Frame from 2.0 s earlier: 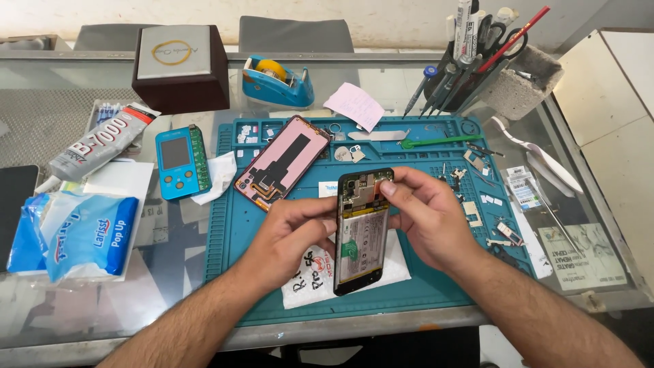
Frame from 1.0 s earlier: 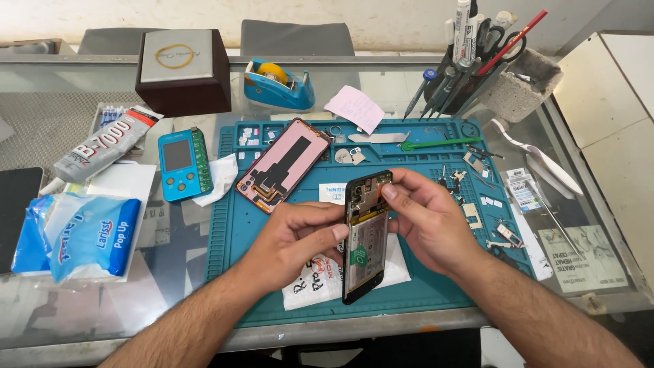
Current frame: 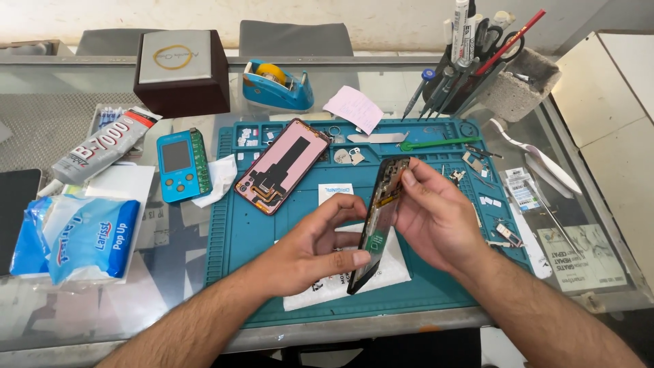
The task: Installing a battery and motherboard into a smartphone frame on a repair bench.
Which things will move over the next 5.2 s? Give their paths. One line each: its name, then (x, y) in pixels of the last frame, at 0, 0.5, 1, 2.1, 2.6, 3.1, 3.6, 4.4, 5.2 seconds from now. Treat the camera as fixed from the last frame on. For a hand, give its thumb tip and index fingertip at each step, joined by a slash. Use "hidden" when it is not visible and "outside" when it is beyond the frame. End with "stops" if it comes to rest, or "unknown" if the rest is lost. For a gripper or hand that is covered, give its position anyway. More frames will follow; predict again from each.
opened black smartphone with exposed battery and motherboard: (377, 224) (348, 207) (351, 200) stops
left hand: (364, 259)/(367, 218) (368, 259)/(355, 177) (372, 249)/(347, 175) (374, 247)/(349, 173) (372, 246)/(345, 170) (374, 245)/(352, 174) (374, 244)/(354, 177) stops
right hand: (406, 178)/(385, 167) (391, 201)/(389, 173) (370, 225)/(366, 217) (370, 230)/(368, 223) stops

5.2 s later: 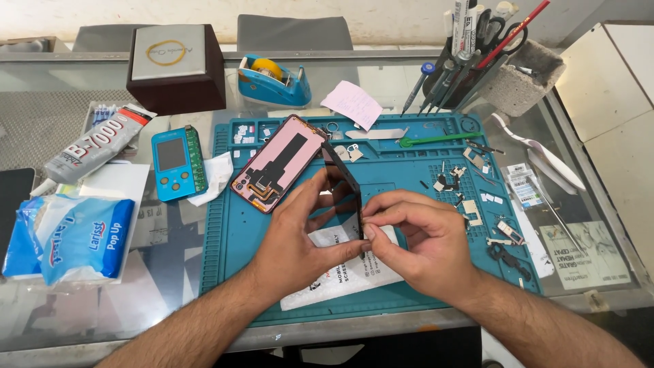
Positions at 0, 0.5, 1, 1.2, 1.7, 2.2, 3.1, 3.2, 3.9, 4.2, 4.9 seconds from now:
opened black smartphone with exposed battery and motherboard: (350, 198) (349, 199) (349, 199) (349, 199) (345, 200) (340, 202) (351, 205) (349, 206) (344, 208) (342, 211) (343, 214)
left hand: (371, 244)/(351, 179) (371, 245)/(352, 179) (371, 246)/(350, 179) (372, 247)/(349, 180) (370, 249)/(338, 170) (361, 250)/(350, 175) (343, 225)/(340, 159) (339, 215)/(330, 153) (348, 218)/(329, 161) (347, 230)/(324, 150) (353, 231)/(330, 157)
right hand: (366, 231)/(367, 227) (366, 232)/(367, 227) (366, 231)/(367, 227) (367, 232)/(368, 227) (378, 235)/(369, 216) (362, 254)/(344, 186) (375, 244)/(339, 189) (378, 244)/(337, 191) (369, 248)/(335, 190) (368, 250)/(334, 199) (369, 251)/(337, 202)

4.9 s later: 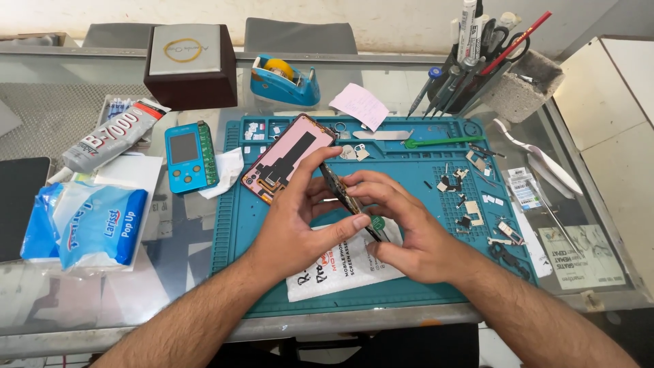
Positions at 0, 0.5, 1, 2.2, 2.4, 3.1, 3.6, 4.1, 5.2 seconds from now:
opened black smartphone with exposed battery and motherboard: (354, 206) (353, 208) (353, 209) (359, 219) (358, 219) (356, 216) (361, 218) (362, 215) (350, 206)
left hand: (364, 223)/(343, 152) (364, 221)/(345, 158) (363, 222)/(345, 158) (365, 242)/(344, 148) (365, 242)/(342, 148) (364, 240)/(344, 153) (365, 241)/(343, 149) (365, 239)/(343, 145) (354, 219)/(337, 144)
right hand: (377, 243)/(348, 196) (367, 242)/(347, 194) (364, 241)/(346, 196) (368, 224)/(366, 224) (367, 226)/(365, 226) (365, 225)/(367, 227) (377, 225)/(370, 222) (380, 229)/(374, 223) (364, 251)/(358, 190)

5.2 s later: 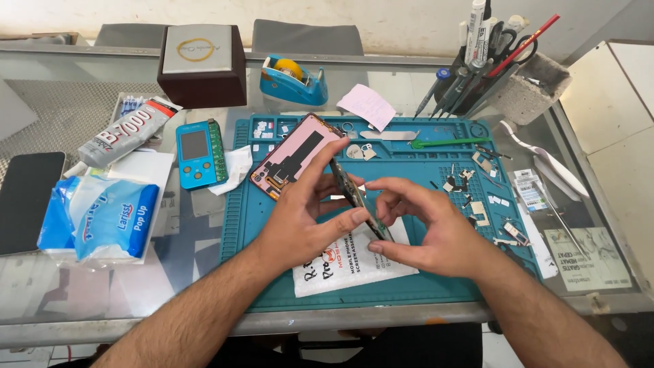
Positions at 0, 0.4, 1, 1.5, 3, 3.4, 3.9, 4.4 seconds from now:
left hand: (363, 215)/(347, 142) (365, 214)/(347, 140) (368, 214)/(350, 146) (371, 223)/(354, 152) (372, 230)/(358, 155) (373, 232)/(358, 156) (371, 228)/(357, 154) (369, 227)/(355, 157)
right hand: (371, 248)/(367, 188) (370, 240)/(368, 189) (378, 218)/(372, 205) (377, 224)/(372, 209) (381, 225)/(379, 217) (382, 224)/(379, 217) (381, 223)/(379, 214) (373, 241)/(362, 188)

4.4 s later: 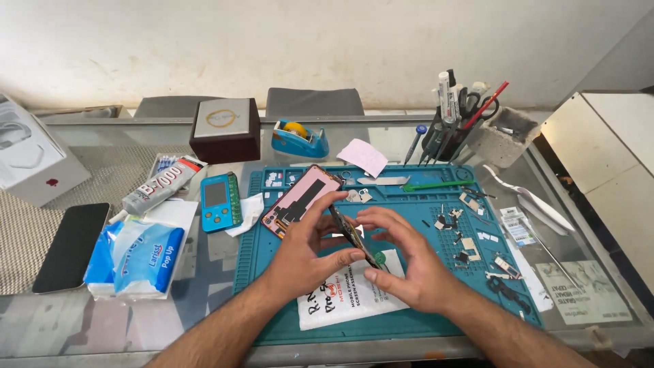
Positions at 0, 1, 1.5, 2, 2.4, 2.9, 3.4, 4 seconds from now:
opened black smartphone with exposed battery and motherboard: (360, 245) (358, 240) (341, 221) (346, 226) (350, 230) (366, 254) (363, 283) (365, 281)
left hand: (362, 256)/(349, 195) (358, 244)/(346, 189) (336, 221)/(314, 169) (344, 228)/(324, 179) (352, 237)/(332, 187) (272, 184)/(284, 156) (313, 204)/(290, 172) (312, 218)/(280, 196)
right hand: (366, 269)/(356, 221) (364, 262)/(360, 216) (409, 219)/(396, 195) (371, 252)/(363, 209) (363, 261)/(360, 210) (385, 292)/(379, 226) (378, 316)/(369, 262) (477, 213)/(476, 206)

